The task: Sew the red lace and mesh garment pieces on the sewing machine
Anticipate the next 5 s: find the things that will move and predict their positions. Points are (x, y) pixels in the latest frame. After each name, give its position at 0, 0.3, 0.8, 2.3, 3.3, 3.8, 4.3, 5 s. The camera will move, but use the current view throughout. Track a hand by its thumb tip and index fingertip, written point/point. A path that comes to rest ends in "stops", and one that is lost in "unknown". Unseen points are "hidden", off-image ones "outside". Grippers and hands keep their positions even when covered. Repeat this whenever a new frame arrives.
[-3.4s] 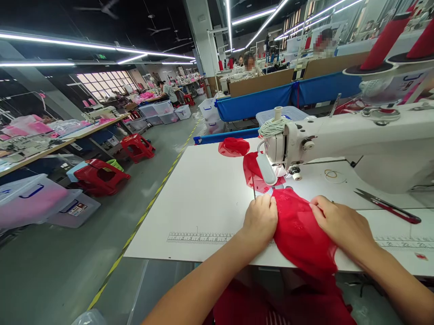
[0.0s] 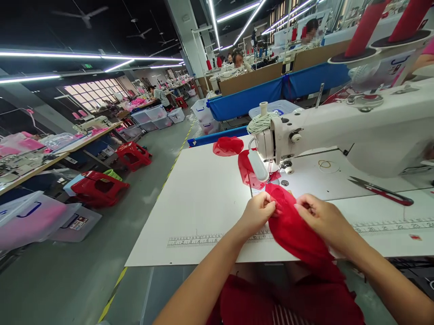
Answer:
red lace and mesh garment piece: (296, 227) (297, 225) (299, 235) (291, 224) (289, 224) (291, 217) (291, 218) (292, 222)
left hand: (276, 203)/(275, 206) (273, 208)/(275, 201) (279, 214)/(275, 211) (267, 202)/(266, 200) (264, 205)/(264, 195) (269, 206)/(265, 193) (282, 207)/(272, 191) (281, 203)/(272, 188)
right hand: (299, 206)/(300, 213) (292, 191)/(291, 184) (287, 201)/(282, 209) (280, 191)/(276, 193) (274, 192)/(274, 193) unknown

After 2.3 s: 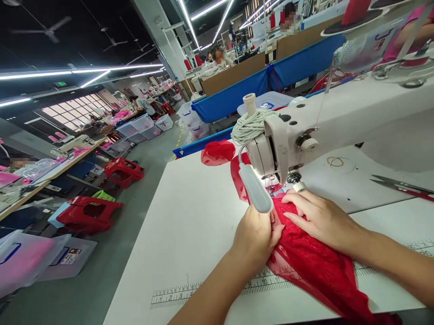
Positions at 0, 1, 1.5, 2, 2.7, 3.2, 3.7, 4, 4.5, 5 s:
red lace and mesh garment piece: (312, 257) (309, 256) (309, 243) (310, 249) (314, 256) stops
left hand: (275, 224)/(272, 223) (271, 227)/(269, 217) (277, 227)/(270, 212) (296, 233)/(278, 208) (294, 228)/(279, 205) (293, 225)/(279, 203) (288, 223)/(278, 203) (291, 225)/(278, 202) (297, 233)/(278, 202) (310, 260)/(280, 232)

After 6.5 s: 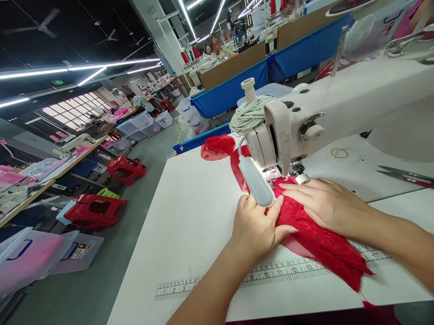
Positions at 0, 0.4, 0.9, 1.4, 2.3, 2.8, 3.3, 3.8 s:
red lace and mesh garment piece: (312, 233) (310, 233) (313, 234) (313, 232) (309, 224) (307, 226) (304, 225) (302, 219)
left hand: (299, 229)/(281, 197) (305, 236)/(281, 227) (312, 249)/(285, 208) (314, 246)/(286, 205) (309, 238)/(285, 205) (302, 230)/(285, 205) (309, 239)/(284, 202) (300, 225)/(280, 195)
right hand: (306, 199)/(283, 196) (298, 212)/(285, 209) unknown

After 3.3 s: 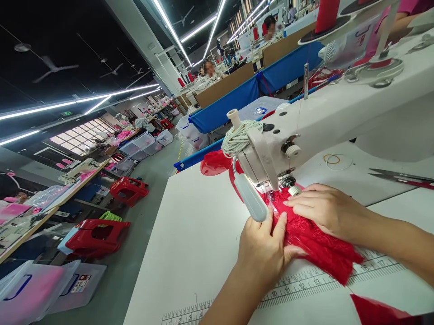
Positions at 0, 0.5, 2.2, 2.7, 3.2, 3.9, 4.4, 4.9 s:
red lace and mesh garment piece: (307, 236) (304, 230) hidden hidden (291, 220) (295, 224) (287, 214) (285, 212)
left hand: (312, 251)/(285, 213) (303, 237)/(280, 207) unknown

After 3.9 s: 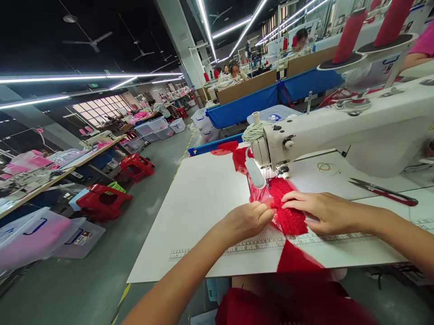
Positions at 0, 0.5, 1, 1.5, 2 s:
red lace and mesh garment piece: (281, 204) (278, 196) (276, 196) (277, 188) (277, 185)
left hand: (265, 215)/(264, 222) (279, 217)/(271, 221) (263, 197)/(268, 199) (269, 194)/(262, 195) (275, 196)/(263, 195)
right hand: (309, 220)/(283, 213) (292, 207)/(295, 210) (281, 195)/(285, 200) (286, 190)/(285, 187) (300, 175)/(300, 175)

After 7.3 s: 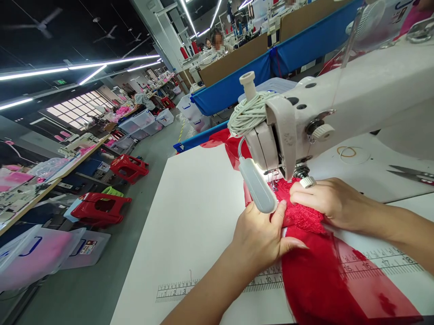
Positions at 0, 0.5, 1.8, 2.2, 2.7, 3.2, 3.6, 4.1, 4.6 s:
red lace and mesh garment piece: (293, 207) (291, 205) (291, 206) (292, 207) (292, 207) (288, 207) (287, 204) (289, 194) (287, 190)
left hand: (314, 251)/(283, 203) (309, 246)/(282, 200) (316, 251)/(282, 204) (308, 238)/(283, 199) (297, 236)/(283, 201) (291, 230)/(281, 200) (269, 208)/(273, 212) (286, 209)/(284, 207) (275, 194)/(271, 209)
right hand: (303, 199)/(315, 213) (302, 197)/(315, 211) (300, 196)/(309, 207) (296, 200)/(300, 209) (299, 201)/(307, 212) (303, 201)/(305, 212) (296, 205)/(309, 213) (292, 202)/(290, 201) (316, 184)/(322, 199)

